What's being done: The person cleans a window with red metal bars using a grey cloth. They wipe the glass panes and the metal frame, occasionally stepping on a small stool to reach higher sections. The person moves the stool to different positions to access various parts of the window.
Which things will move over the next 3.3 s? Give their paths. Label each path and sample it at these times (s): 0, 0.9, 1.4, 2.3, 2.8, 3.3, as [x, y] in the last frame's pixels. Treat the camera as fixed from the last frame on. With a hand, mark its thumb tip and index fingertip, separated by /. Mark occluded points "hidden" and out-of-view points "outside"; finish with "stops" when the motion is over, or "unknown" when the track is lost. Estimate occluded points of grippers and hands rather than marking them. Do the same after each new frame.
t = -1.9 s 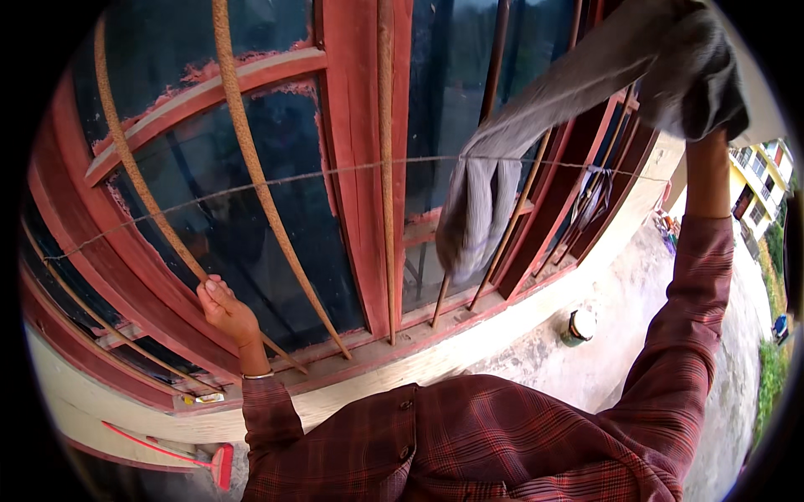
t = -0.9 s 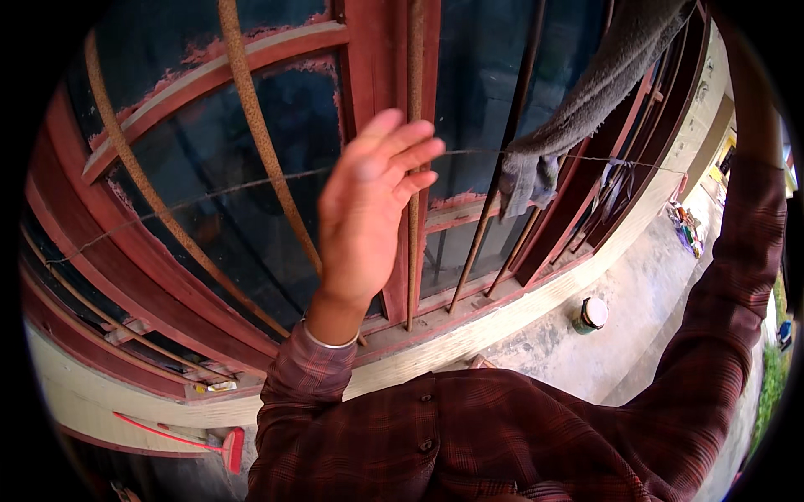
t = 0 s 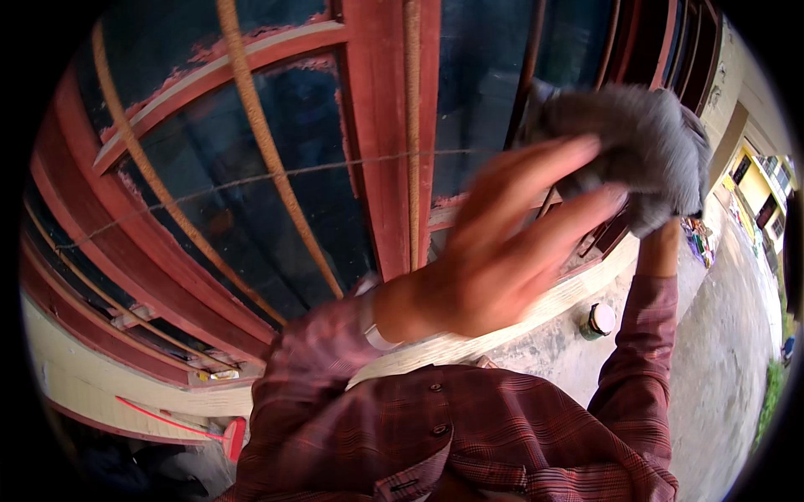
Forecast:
grey cloth: [634, 144] [541, 296] [508, 321] [539, 285] [557, 252] [537, 160]
left hand: [554, 233]/[584, 197] [497, 298]/[502, 294] [498, 309]/[505, 302] [272, 254]/[263, 236] [273, 236]/[246, 215] [274, 219]/[255, 195]
right hand: [688, 134]/[700, 116] [552, 280]/[545, 264] [503, 321]/[504, 305] [542, 279]/[551, 269] [557, 256]/[567, 247] [522, 175]/[537, 153]

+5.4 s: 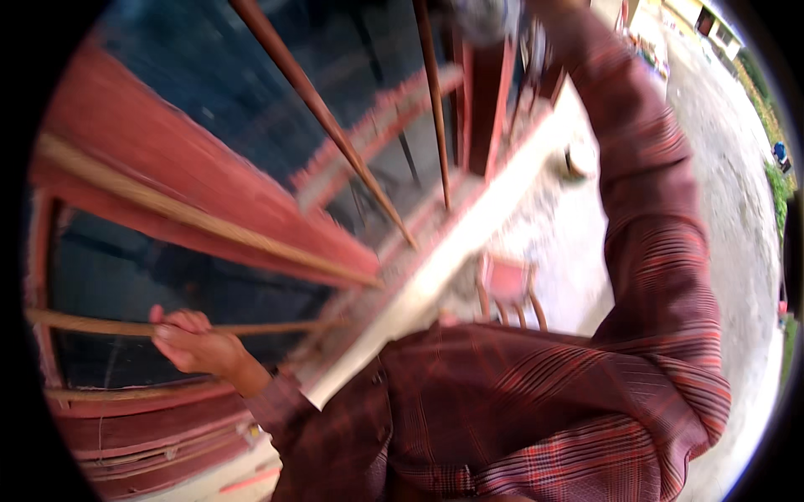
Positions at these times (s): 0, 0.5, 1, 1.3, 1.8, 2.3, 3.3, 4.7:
grey cloth: hidden hidden hidden hidden [514, 95] [460, 57] [489, 118] [404, 31]

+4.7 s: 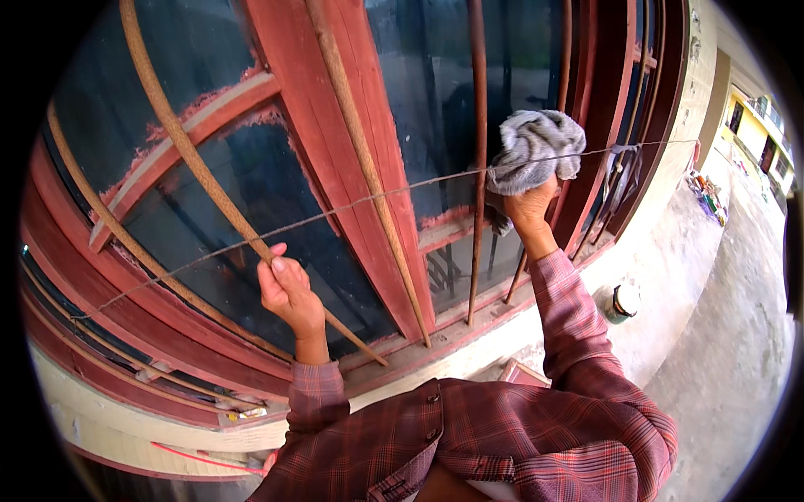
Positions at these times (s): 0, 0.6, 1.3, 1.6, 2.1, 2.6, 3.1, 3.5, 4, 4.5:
grey cloth: [536, 151] [448, 247] [445, 222] [446, 230] [550, 306] [488, 347] [569, 273] outside [469, 136] [488, 142]
left hand: [275, 258]/[286, 247] [272, 256]/[284, 246] [275, 257]/[286, 246] [276, 253]/[286, 242] [350, 322]/[328, 292] [479, 337]/[487, 336] [290, 330]/[251, 324] [308, 275]/[297, 257] [305, 270]/[311, 267] [307, 267]/[314, 265]
right hand: [511, 160]/[521, 139] [425, 269]/[428, 238] [428, 216]/[436, 188] [421, 247]/[428, 220] [543, 284]/[540, 262] [494, 358]/[493, 332] [588, 273]/[574, 235] outside [411, 50]/[409, 39] [445, 33]/[437, 27]

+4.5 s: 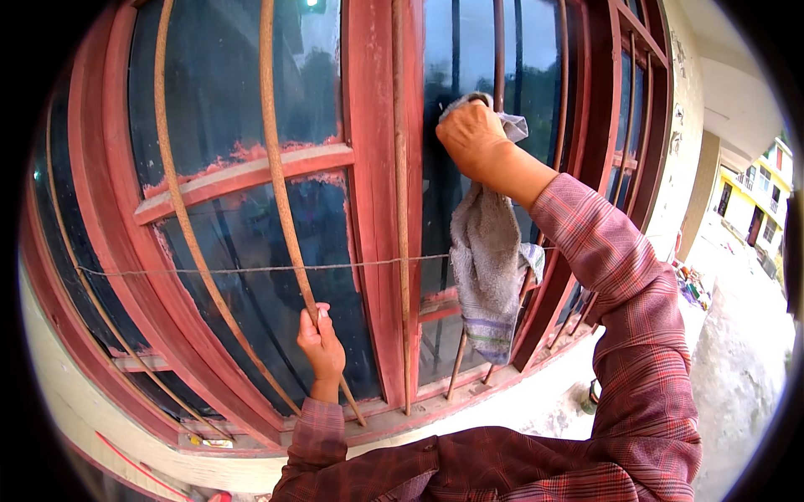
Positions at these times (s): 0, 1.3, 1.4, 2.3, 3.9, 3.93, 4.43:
grey cloth: [487, 232] [439, 102] [376, 108] [366, 122] [535, 130] [538, 130] [587, 175]
left hand: [323, 312]/[328, 312] [326, 300]/[330, 305] [336, 297]/[337, 304] [334, 299]/[335, 310] [318, 312]/[325, 318] stops
right hand: [469, 145]/[464, 139] outside outside outside [517, 13]/[530, 9] [520, 14]/[535, 12] [600, 51]/[600, 26]

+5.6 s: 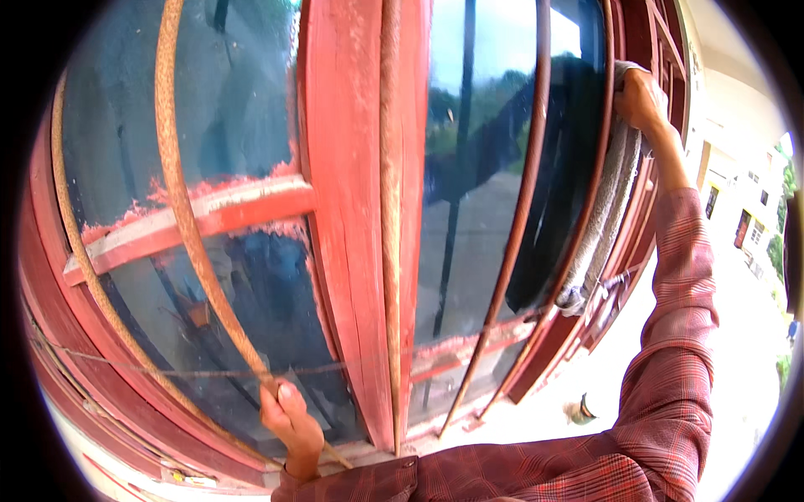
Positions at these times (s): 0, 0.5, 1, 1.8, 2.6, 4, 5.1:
grey cloth: [613, 188] [672, 272] [710, 368] [436, 385] [448, 387] [352, 476] hidden
left hand: [281, 383]/[293, 387] [280, 375]/[291, 377] [280, 371]/[291, 372] [280, 372]/[291, 377] [277, 370]/[290, 375] [337, 483]/[343, 465] unknown

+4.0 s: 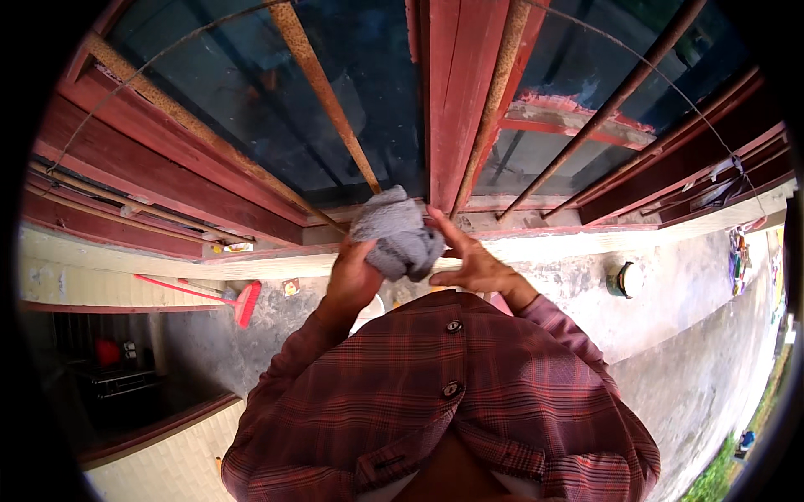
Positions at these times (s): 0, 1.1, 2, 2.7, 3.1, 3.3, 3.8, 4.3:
right hand: [431, 279]/[435, 211] [461, 163]/[486, 130] [466, 150]/[485, 122] [475, 128]/[494, 97] stops

